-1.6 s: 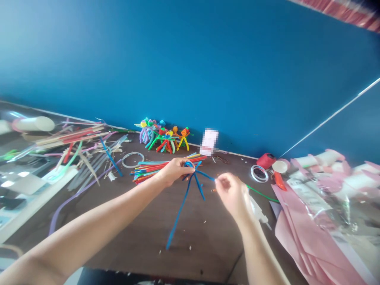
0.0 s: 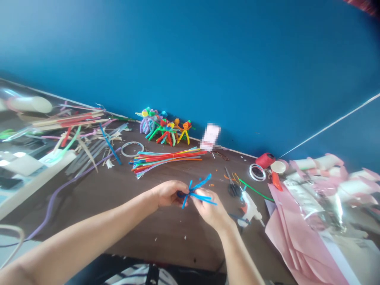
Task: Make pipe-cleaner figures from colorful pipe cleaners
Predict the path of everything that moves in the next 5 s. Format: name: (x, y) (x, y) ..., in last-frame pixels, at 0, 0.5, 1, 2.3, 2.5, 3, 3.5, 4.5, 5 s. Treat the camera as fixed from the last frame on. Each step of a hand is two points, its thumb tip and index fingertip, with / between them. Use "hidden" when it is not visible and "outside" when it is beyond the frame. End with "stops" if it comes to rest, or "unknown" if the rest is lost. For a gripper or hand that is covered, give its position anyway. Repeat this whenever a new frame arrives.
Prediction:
blue pipe-cleaner figure: (191, 192) (188, 197) (189, 187) (189, 203) (189, 197) (187, 179) (192, 173) (189, 170) (187, 168)
left hand: (188, 193)/(189, 194) (186, 197)/(186, 200) (187, 190)/(187, 195) (186, 203)/(185, 205) (185, 199)/(186, 203) (185, 182)/(186, 185) (189, 177)/(191, 179) (190, 170)/(188, 174) (185, 168)/(185, 169)
right hand: (194, 196)/(191, 200) (191, 200)/(191, 201) (193, 190)/(192, 193) (191, 205)/(190, 205) (193, 196)/(193, 200) (199, 183)/(198, 180) (195, 176)/(195, 175) (192, 176)/(190, 174) (194, 174)/(192, 175)

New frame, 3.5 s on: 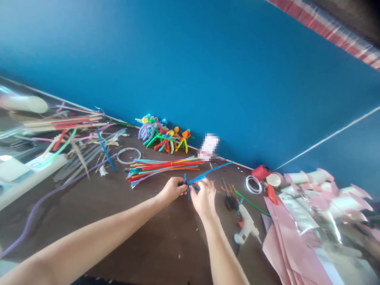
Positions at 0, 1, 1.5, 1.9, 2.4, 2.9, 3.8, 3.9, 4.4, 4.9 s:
left hand: (186, 187)/(188, 190) (188, 181)/(185, 185) (183, 178)/(183, 180) (187, 189)/(186, 191) (189, 188)/(189, 190) (188, 185)/(188, 187) (190, 187)/(188, 192) (190, 185)/(185, 193) (188, 187)/(187, 188) (188, 187)/(184, 186)

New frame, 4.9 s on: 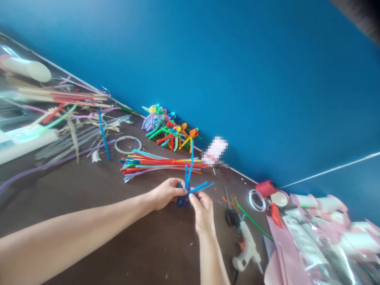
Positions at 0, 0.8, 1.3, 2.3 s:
right hand: (191, 194)/(188, 187) (190, 196)/(189, 194) (196, 191)/(193, 194) (189, 198)/(190, 203)

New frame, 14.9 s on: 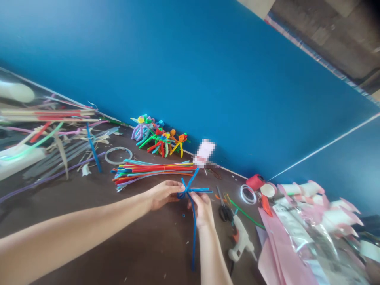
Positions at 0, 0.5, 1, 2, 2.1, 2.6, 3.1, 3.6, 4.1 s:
blue pipe-cleaner figure: (187, 191) (181, 193) (178, 199) (184, 192) (183, 193) (180, 197) (180, 196) (182, 194) (182, 191)
left hand: (186, 188)/(186, 190) (183, 191)/(182, 193) (180, 198)/(177, 203) (184, 194)/(182, 197) (185, 194)/(183, 197) (181, 198)/(180, 200) (182, 196)/(180, 199) (185, 195)/(184, 198) (184, 191)/(184, 194)
right hand: (192, 191)/(190, 191) (182, 196)/(182, 192) (182, 204)/(182, 207) (185, 194)/(184, 198) (186, 195)/(185, 197) (184, 197)/(182, 199) (184, 197)/(183, 198) (183, 195)/(185, 197) (186, 193)/(185, 193)

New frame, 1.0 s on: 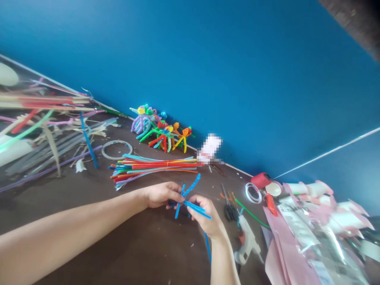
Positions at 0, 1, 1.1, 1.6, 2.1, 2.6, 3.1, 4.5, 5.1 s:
blue pipe-cleaner figure: (183, 200) (190, 193) (189, 193) (185, 198) (185, 197) (187, 195) stops
left hand: (185, 200)/(182, 204) (190, 196)/(187, 198) (191, 196)/(188, 198) (186, 198)/(185, 201) (187, 197)/(185, 199) (191, 197)/(189, 198) (190, 192)/(189, 194) stops
right hand: (188, 206)/(187, 208) (191, 195)/(190, 198) (192, 195)/(190, 197) (190, 198)/(188, 200) (189, 198)/(189, 199) (189, 197)/(191, 198) (192, 194)/(191, 193) (190, 197)/(189, 195) (190, 198)/(190, 191)

